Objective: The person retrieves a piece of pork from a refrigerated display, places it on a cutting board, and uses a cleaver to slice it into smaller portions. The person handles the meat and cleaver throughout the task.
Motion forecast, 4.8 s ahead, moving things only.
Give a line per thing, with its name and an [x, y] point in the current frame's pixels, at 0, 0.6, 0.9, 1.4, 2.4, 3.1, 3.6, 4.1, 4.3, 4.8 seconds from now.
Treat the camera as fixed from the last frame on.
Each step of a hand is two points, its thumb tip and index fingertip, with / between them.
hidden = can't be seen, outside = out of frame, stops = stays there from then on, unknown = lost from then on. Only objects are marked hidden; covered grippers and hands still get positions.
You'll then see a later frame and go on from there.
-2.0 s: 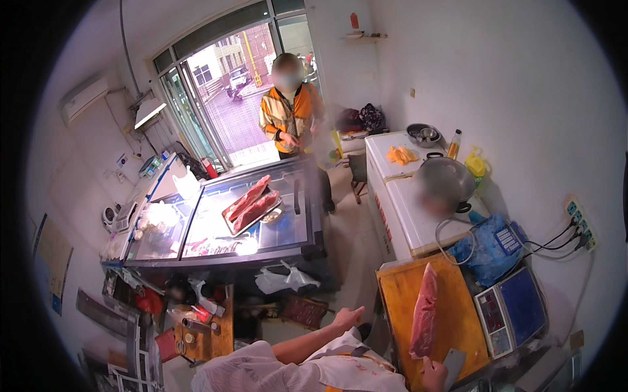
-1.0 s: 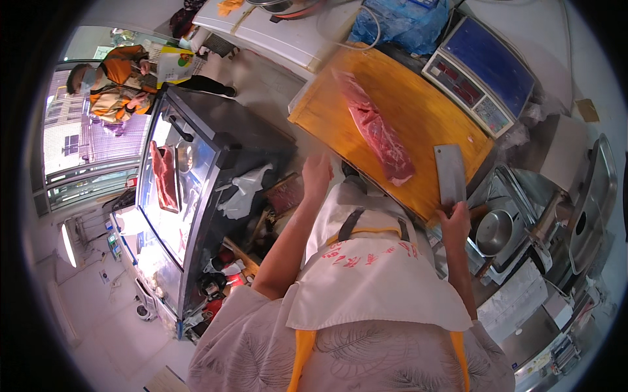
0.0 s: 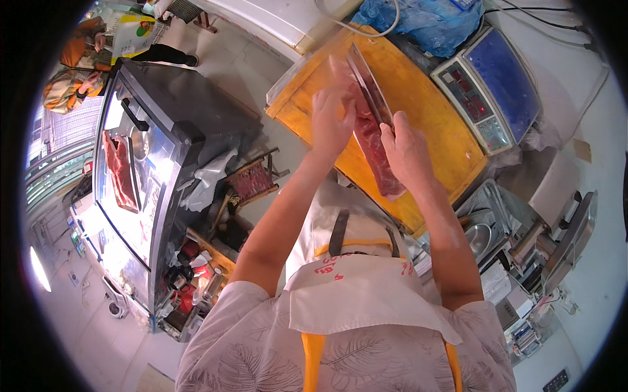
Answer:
steel cleaver with wooden handle: [371, 88] [376, 70] [387, 72] [391, 66] [387, 62] [378, 57] [372, 48] [377, 51] [368, 56] [370, 67]
large slab of raw pork: [367, 132] [355, 110] [355, 110] [360, 115] [356, 117] [357, 116] [358, 103] [352, 99] [354, 104] [363, 127]
left hand: [351, 103]/[350, 96] [361, 79]/[362, 70] [369, 76]/[372, 64] [375, 70]/[376, 60] [373, 66]/[379, 56] [369, 66]/[377, 54] [379, 67]/[376, 58] [370, 69]/[370, 59] [365, 68]/[368, 58] [356, 79]/[359, 70]
right hand: [384, 125]/[396, 127] [391, 118]/[398, 115] [403, 118]/[408, 113] [406, 111]/[411, 107] [406, 106]/[411, 102] [395, 98]/[399, 95] [385, 83]/[389, 83] [391, 90]/[394, 88] [385, 92]/[389, 92] [385, 97]/[391, 95]

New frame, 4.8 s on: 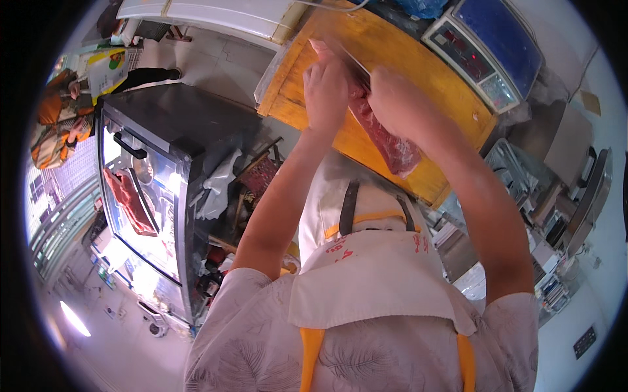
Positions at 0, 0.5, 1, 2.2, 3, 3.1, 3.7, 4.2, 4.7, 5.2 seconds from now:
steel cleaver with wooden handle: [354, 61] [387, 83] [392, 89] [426, 103] [444, 137] [446, 148] [457, 171] [447, 137] [375, 76] [389, 83]
large slab of raw pork: [363, 110] [381, 94] [384, 84] [403, 96] [421, 115] [425, 121] [434, 133] [402, 118] [369, 98] [380, 114]
left hand: [341, 74]/[342, 64] [370, 92]/[372, 80] [385, 107]/[391, 96] [402, 107]/[407, 97] [418, 123]/[418, 111] [427, 140]/[426, 123] [432, 152]/[431, 134] [412, 157]/[407, 135] [389, 149]/[384, 121] [391, 154]/[390, 126]
right hand: [377, 92]/[384, 87] [414, 132]/[419, 127] [412, 132]/[416, 125] [439, 148]/[443, 142] [443, 170]/[448, 164] [445, 174]/[451, 167] [457, 204]/[460, 198] [447, 182]/[456, 182] [395, 123]/[401, 116] [402, 119]/[406, 117]

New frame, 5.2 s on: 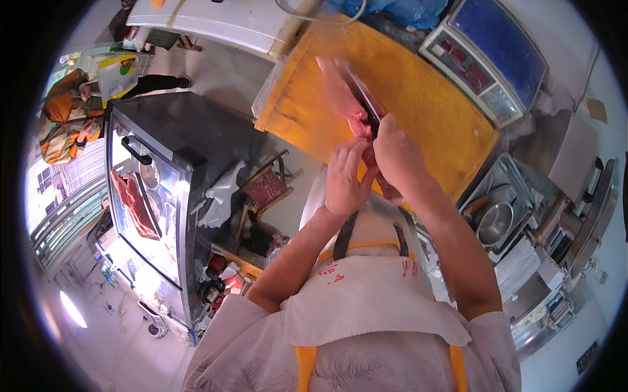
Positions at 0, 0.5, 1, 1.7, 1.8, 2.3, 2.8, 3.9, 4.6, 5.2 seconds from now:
steel cleaver with wooden handle: [363, 96] [364, 95] [364, 91] [392, 141] [400, 158] [456, 139] [461, 132] stops
large slab of raw pork: [358, 127] [364, 143] [362, 139] [366, 142] [362, 141] [374, 152] [366, 193] [130, 211] [132, 199] [132, 199]
thin strip of raw pork: hidden hidden hidden [394, 128] [394, 128] [394, 128] [394, 128] [394, 128] [406, 98] [419, 118]
left hand: [371, 168]/[367, 140] [374, 179]/[364, 158] [372, 145]/[355, 143] [364, 141]/[358, 138] [361, 144]/[356, 139] [393, 157]/[380, 157] [371, 198]/[368, 192] [136, 217]/[135, 214] [174, 145]/[175, 132] [461, 128]/[456, 119]
right hand: [381, 132]/[386, 130] [393, 142]/[398, 136] [392, 135]/[398, 130] [420, 191]/[424, 187] [424, 203]/[430, 198] [463, 200]/[477, 191] [393, 257]/[407, 220] [224, 209]/[230, 199] [413, 151]/[435, 138] [484, 205]/[493, 191]

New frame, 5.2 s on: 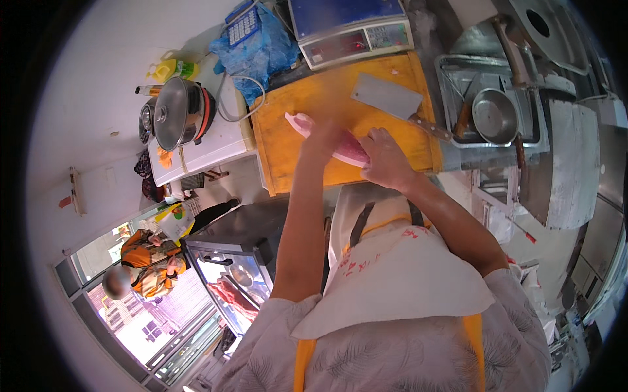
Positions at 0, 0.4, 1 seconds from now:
thin strip of raw pork: [334, 141] [370, 114] [546, 295]
left hand: [335, 128]/[333, 125] [397, 102]/[397, 97] [550, 340]/[554, 332]
right hand: [369, 162]/[366, 147] [432, 164]/[439, 144] [509, 346]/[514, 342]

